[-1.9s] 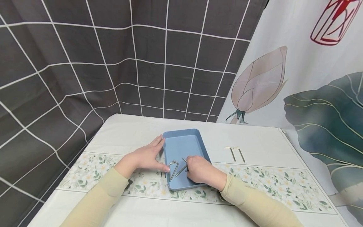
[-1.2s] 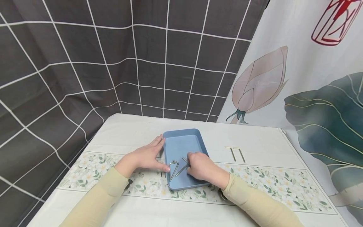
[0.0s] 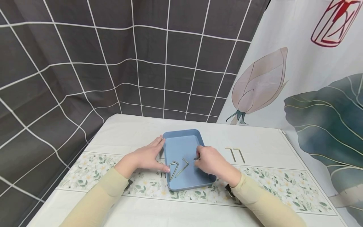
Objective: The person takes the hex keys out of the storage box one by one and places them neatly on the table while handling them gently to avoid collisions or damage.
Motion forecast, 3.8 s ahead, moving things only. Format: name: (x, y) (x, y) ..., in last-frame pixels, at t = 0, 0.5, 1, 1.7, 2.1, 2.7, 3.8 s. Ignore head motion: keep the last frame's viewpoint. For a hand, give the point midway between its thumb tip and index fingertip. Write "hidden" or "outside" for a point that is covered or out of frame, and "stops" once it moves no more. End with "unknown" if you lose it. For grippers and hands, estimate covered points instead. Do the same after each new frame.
silver L-shaped hex key: (197, 159) (203, 156) (209, 154) (218, 151) (224, 151) (232, 151) (245, 154)
right hand: (201, 162) (207, 158) (213, 156) (222, 153) (226, 151) (234, 150) (246, 150)

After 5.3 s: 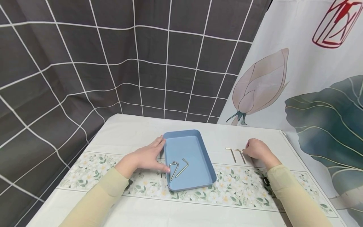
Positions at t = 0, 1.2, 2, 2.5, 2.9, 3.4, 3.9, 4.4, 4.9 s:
right hand: (251, 152) (251, 153) (249, 148) (236, 143) (228, 144) (216, 145) (207, 148) (200, 152) (193, 157)

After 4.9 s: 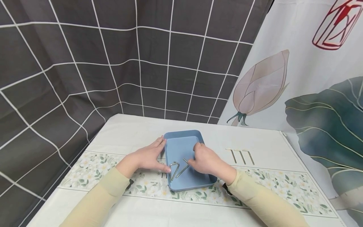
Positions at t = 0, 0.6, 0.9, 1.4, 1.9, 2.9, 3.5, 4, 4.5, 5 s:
right hand: (194, 157) (192, 159) (191, 160) (189, 163) (188, 164) (189, 169) stops

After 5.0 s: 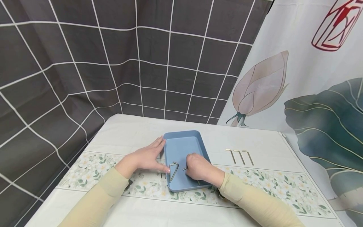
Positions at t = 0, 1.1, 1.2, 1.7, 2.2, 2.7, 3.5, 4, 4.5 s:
silver L-shaped hex key: (187, 169) (190, 164) (190, 164) (194, 160) (201, 159) (207, 158) (218, 155) (226, 155) (235, 153)
right hand: (192, 170) (193, 165) (194, 164) (199, 162) (205, 160) (213, 159) (224, 157) (232, 155) (239, 153)

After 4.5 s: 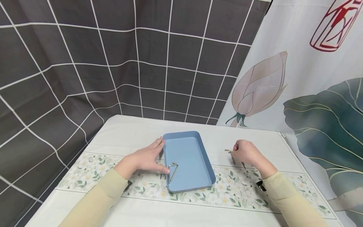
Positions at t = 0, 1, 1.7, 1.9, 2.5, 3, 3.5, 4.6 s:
silver L-shaped hex key: (235, 154) (247, 153) (254, 154) (258, 155) stops
right hand: (238, 153) (249, 153) (256, 153) (258, 153) (262, 153) (261, 153) (261, 154) (257, 149)

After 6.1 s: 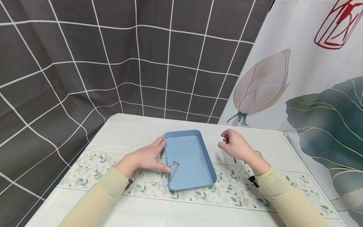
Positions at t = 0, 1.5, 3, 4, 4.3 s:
right hand: (224, 140) (203, 148) (185, 160) (181, 167) (180, 166)

